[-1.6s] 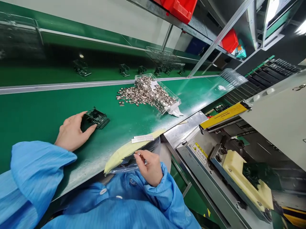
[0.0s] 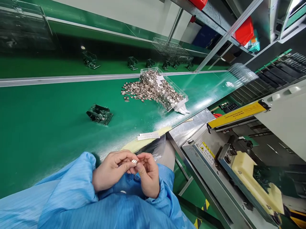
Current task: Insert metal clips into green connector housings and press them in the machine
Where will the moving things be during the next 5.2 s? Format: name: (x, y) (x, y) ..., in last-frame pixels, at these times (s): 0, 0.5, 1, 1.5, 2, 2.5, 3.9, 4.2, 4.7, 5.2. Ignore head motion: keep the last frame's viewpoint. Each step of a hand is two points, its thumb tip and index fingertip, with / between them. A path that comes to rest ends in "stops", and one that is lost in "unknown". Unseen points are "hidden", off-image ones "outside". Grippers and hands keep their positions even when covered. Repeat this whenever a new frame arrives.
green connector housing: (100, 114) (100, 114) (100, 114) (100, 114) (100, 114) (100, 114) (105, 112) (123, 119) (144, 139) (146, 142)
small metal clip: (134, 162) hidden hidden hidden (133, 167) hidden hidden hidden (145, 140) hidden
left hand: (137, 163)/(139, 164) (137, 167)/(135, 172) (136, 171)/(129, 175) (135, 167)/(130, 175) (136, 161)/(133, 168) (122, 147)/(123, 146) (111, 120)/(96, 103) (130, 130)/(122, 118) (145, 149)/(142, 132) (144, 151)/(143, 136)
right hand: (138, 164)/(137, 159) (132, 172)/(133, 163) (130, 176)/(130, 165) (131, 172)/(131, 169) (133, 165)/(134, 167) (148, 150)/(147, 152) (145, 154)/(145, 153) (148, 153)/(148, 153) (148, 144)/(148, 144) (147, 143)/(147, 146)

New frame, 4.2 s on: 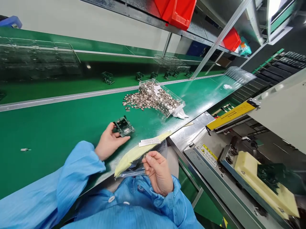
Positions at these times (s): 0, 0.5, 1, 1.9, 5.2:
green connector housing: (124, 127) (142, 141) (144, 144) outside hidden
green connector housing: (272, 177) (272, 177) (272, 177) (284, 181) (95, 80)
left hand: (131, 136)/(123, 126) (145, 152)/(141, 137) (144, 155)/(143, 141) (289, 196)/(289, 169) (101, 73)/(90, 64)
right hand: (147, 156)/(148, 156) (148, 148)/(147, 148) (146, 147)/(147, 150) outside (180, 142)/(177, 142)

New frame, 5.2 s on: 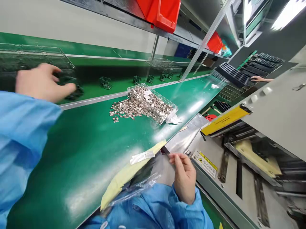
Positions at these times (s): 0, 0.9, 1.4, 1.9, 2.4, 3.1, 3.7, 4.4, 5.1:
green connector housing: hidden (100, 149) (92, 158) (87, 149) (105, 165) (107, 172) (106, 174) (91, 160) (91, 160)
small metal clip: hidden hidden hidden hidden (114, 169) (106, 176) (106, 179) hidden hidden
left hand: (75, 83)/(60, 72) (101, 162)/(100, 134) (94, 168)/(92, 152) (92, 157)/(86, 143) (109, 174)/(105, 157) (105, 173)/(107, 161) (104, 178)/(106, 164) (73, 173)/(66, 152) (28, 191)/(36, 184)
right hand: (175, 156)/(172, 155) (137, 165)/(135, 166) (133, 117)/(134, 117) (130, 121)/(132, 122) (113, 170)/(116, 164) (111, 171)/(119, 164) (107, 175)/(119, 169) (106, 174)/(110, 163) (78, 210)/(69, 205)

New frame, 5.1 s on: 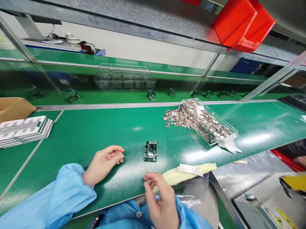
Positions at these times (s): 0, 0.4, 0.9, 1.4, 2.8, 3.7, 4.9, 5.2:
green connector housing: (151, 151) (151, 151) (151, 151) (151, 151) (151, 151) (151, 151) (162, 163) (163, 163)
left hand: (123, 153)/(123, 151) (142, 169)/(142, 164) (142, 179)/(141, 181) (142, 177)/(138, 186) (181, 196)/(175, 200) (108, 126)/(111, 126) (156, 170)/(162, 157) (158, 170)/(161, 158)
right hand: (148, 185)/(145, 178) (134, 176)/(135, 169) (139, 181)/(137, 176) (139, 180)/(136, 175) (204, 200)/(205, 197) (162, 173)/(162, 174) (164, 165)/(162, 167) (164, 164)/(161, 165)

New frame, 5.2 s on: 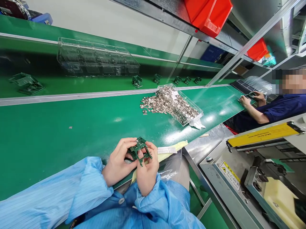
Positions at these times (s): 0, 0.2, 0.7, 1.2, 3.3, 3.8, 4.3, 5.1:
green connector housing: outside outside outside outside (198, 143) (119, 78) (124, 80) (124, 80)
green connector housing: (141, 150) (140, 151) (158, 167) outside outside stops
green connector housing: (27, 83) (27, 83) (27, 83) (27, 83) (27, 83) (27, 83) (63, 101) (105, 122)
left hand: (137, 157)/(138, 146) (135, 158)/(137, 147) (148, 171)/(158, 160) outside/(273, 214) (201, 156)/(199, 134) (124, 82)/(112, 76) (68, 49)/(58, 45) (107, 122)/(110, 113)
right hand: (141, 151)/(139, 152) (141, 150)/(144, 149) (162, 165)/(162, 155) outside unknown

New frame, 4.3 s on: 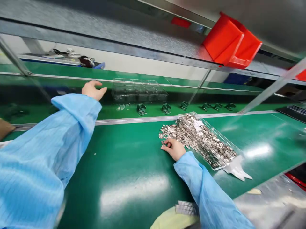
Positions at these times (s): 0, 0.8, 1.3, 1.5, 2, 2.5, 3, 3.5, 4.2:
green connector housing: (94, 124) (122, 159) (122, 196) (123, 193) (148, 201) (153, 208) (154, 214) (153, 215) (144, 215)
small metal clip: hidden hidden hidden hidden (171, 222) (159, 213) (152, 216) (150, 222) (143, 219)
left hand: (107, 90)/(101, 87) (123, 159)/(127, 148) (114, 220)/(120, 168) (119, 211)/(131, 167) (152, 220)/(149, 190) (156, 225)/(152, 195) outside/(153, 201) (150, 217)/(153, 199) (144, 218)/(147, 200)
right hand: (162, 147)/(164, 145) (163, 154)/(166, 152) (161, 155)/(164, 155) (162, 160)/(164, 161) (171, 215)/(174, 209) (160, 213)/(158, 217) (158, 216)/(156, 225) (157, 218)/(159, 219) (149, 217)/(158, 225)

